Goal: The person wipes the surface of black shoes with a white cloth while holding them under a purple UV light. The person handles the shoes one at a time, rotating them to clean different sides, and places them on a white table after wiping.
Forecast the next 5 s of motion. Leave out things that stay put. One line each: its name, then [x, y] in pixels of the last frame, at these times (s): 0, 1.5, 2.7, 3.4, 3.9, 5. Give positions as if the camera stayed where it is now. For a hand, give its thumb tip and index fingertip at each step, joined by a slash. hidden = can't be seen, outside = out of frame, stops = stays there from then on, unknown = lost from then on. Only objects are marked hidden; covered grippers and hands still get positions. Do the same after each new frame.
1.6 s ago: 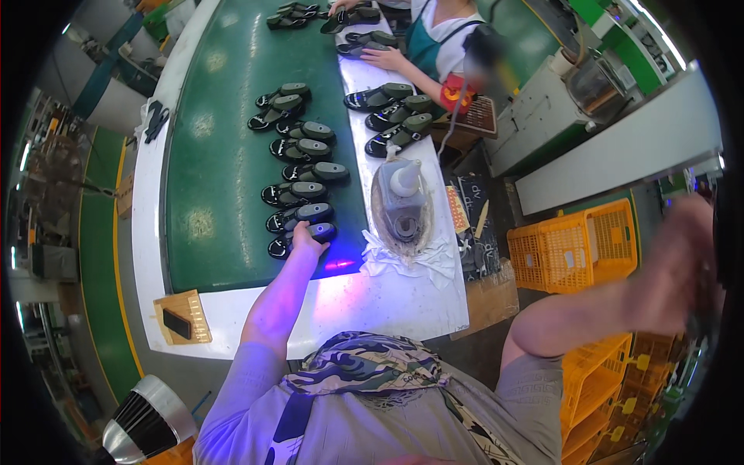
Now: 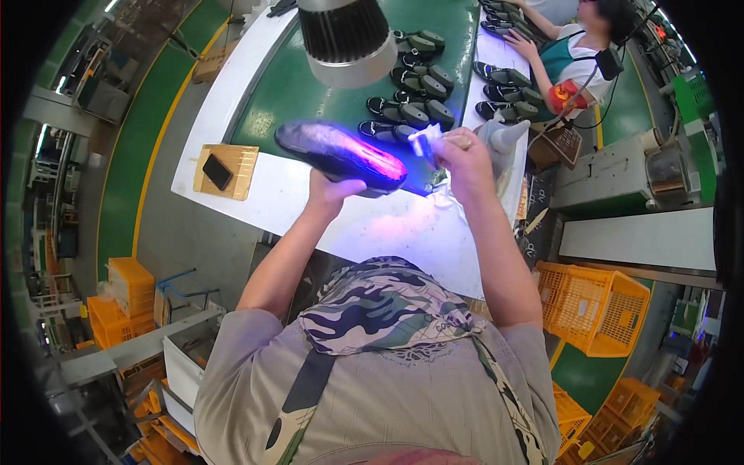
black patent shoe: [341, 156] [407, 175] [389, 189] [395, 199] [374, 208] [221, 273]
white cloth with small brush: [427, 143] [448, 136] [414, 175] [445, 206] [424, 198] [362, 206]
left hand: [361, 185]/[357, 150] [393, 205]/[403, 170] [388, 189]/[398, 178] [382, 184]/[399, 183] [352, 203]/[369, 188] [226, 279]/[216, 273]
right hand: [438, 139]/[448, 138] [453, 142]/[465, 136] [421, 178]/[433, 173] [455, 209]/[465, 201] [430, 197]/[437, 189] [365, 200]/[363, 199]

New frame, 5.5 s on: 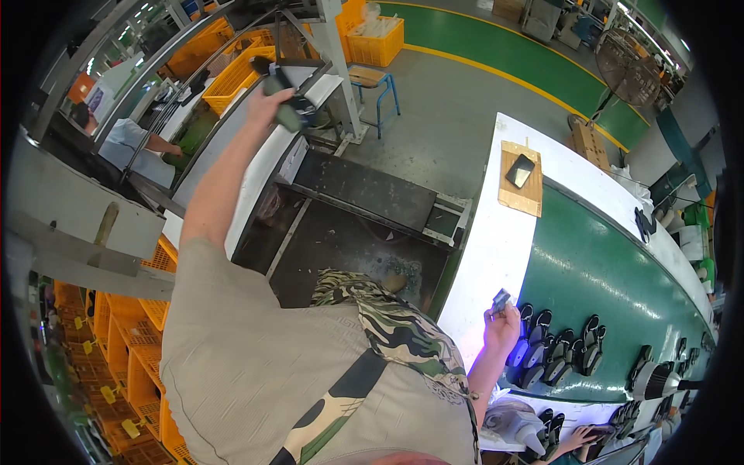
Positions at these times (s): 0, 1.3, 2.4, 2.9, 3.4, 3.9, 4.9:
black patent shoe: [521, 334] [510, 324] [530, 330] [547, 324] [533, 322] [532, 322] [524, 353]
white cloth with small brush: [501, 302] [473, 400] [549, 364] [561, 376] [470, 432] [494, 421] [479, 427]
left hand: [290, 92]/[282, 92] [522, 335]/[501, 343] [532, 340]/[525, 351] [552, 336]/[543, 333] [534, 323]/[532, 326] [546, 320]/[539, 330] [524, 364]/[538, 361]
right hand: [509, 306]/[510, 305] [477, 408]/[473, 411] [549, 367]/[546, 373] [559, 380]/[555, 385] [472, 433]/[469, 435] [489, 422]/[491, 425] [483, 429]/[481, 432]

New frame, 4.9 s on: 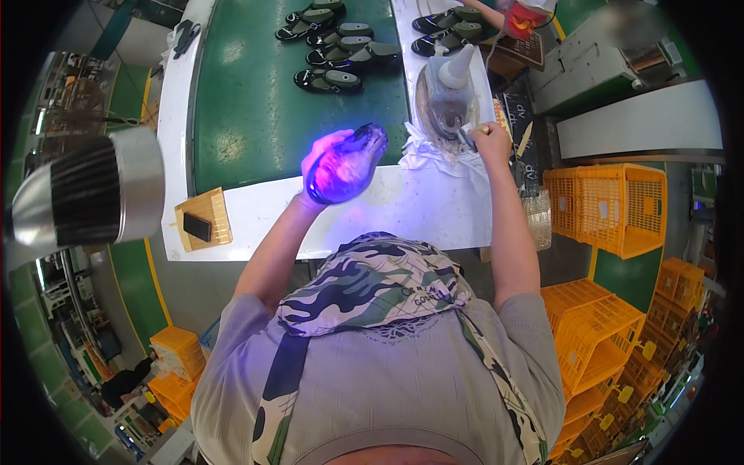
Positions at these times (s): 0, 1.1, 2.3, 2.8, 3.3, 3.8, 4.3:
black patent shoe: [346, 164] [347, 183] [351, 189] [346, 191] [361, 212] [344, 230] [289, 275]
white cloth with small brush: [468, 137] [370, 149] [374, 118] [367, 161] [389, 200] [375, 216] [313, 231]
left hand: [357, 162]/[347, 139] [341, 171]/[337, 153] [351, 209]/[359, 178] [339, 181]/[354, 168] [342, 197]/[363, 189] [328, 229]/[348, 212] [271, 279]/[278, 258]
right hand: [469, 132]/[474, 130] [379, 150]/[385, 139] [383, 121]/[392, 113] [375, 164]/[383, 154] [402, 200]/[408, 186] [387, 212]/[394, 200] [319, 230]/[322, 216]

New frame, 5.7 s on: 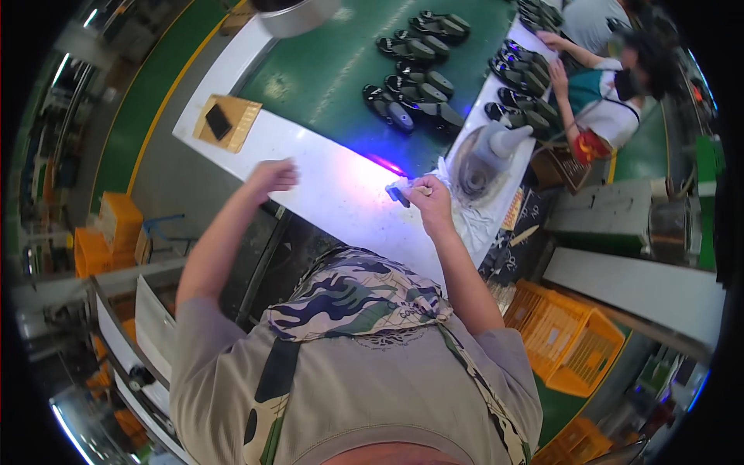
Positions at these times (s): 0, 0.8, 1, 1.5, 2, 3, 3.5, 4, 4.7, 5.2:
black patent shoe: [388, 107] [378, 118] [371, 114] [328, 151] [360, 166] [375, 160] [369, 162] [368, 183] [357, 197] [293, 197]
white cloth with small brush: [401, 191] [449, 238] [449, 209] [400, 119] [403, 136] [412, 127] [396, 159] [398, 185] [398, 195] [343, 189]
left hand: [287, 160]/[292, 170] [375, 130]/[384, 130] [358, 129]/[375, 116] [348, 147]/[347, 120] [367, 154]/[376, 130] [363, 184]/[385, 161] [367, 160]/[385, 151] [365, 160]/[380, 167] [336, 174]/[362, 180] [281, 191]/[302, 178]
right hand: [405, 191]/[410, 188] [456, 239]/[462, 244] [458, 207]/[463, 211] [405, 126]/[416, 124] [412, 140]/[423, 138] [419, 132]/[434, 135] [402, 166]/[416, 163] [406, 194]/[420, 187] [408, 200]/[421, 193] [353, 183]/[360, 178]

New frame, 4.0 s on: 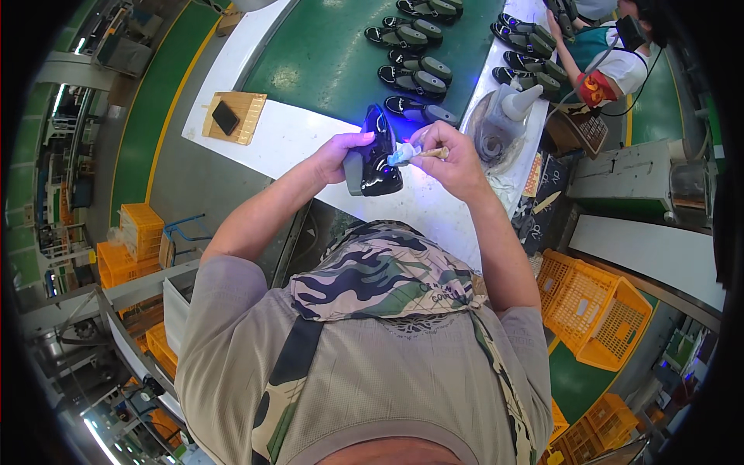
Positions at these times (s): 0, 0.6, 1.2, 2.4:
black patent shoe: [374, 155] [364, 170] [312, 175] hidden
white cloth with small brush: [406, 153] [407, 164] [351, 165] [306, 172]
left hand: [371, 133]/[388, 140] [343, 150]/[371, 154] [290, 175]/[310, 159] [98, 300]/[90, 306]
right hand: [415, 161]/[429, 153] [418, 168]/[431, 159] [361, 158]/[367, 152] [310, 161]/[315, 160]

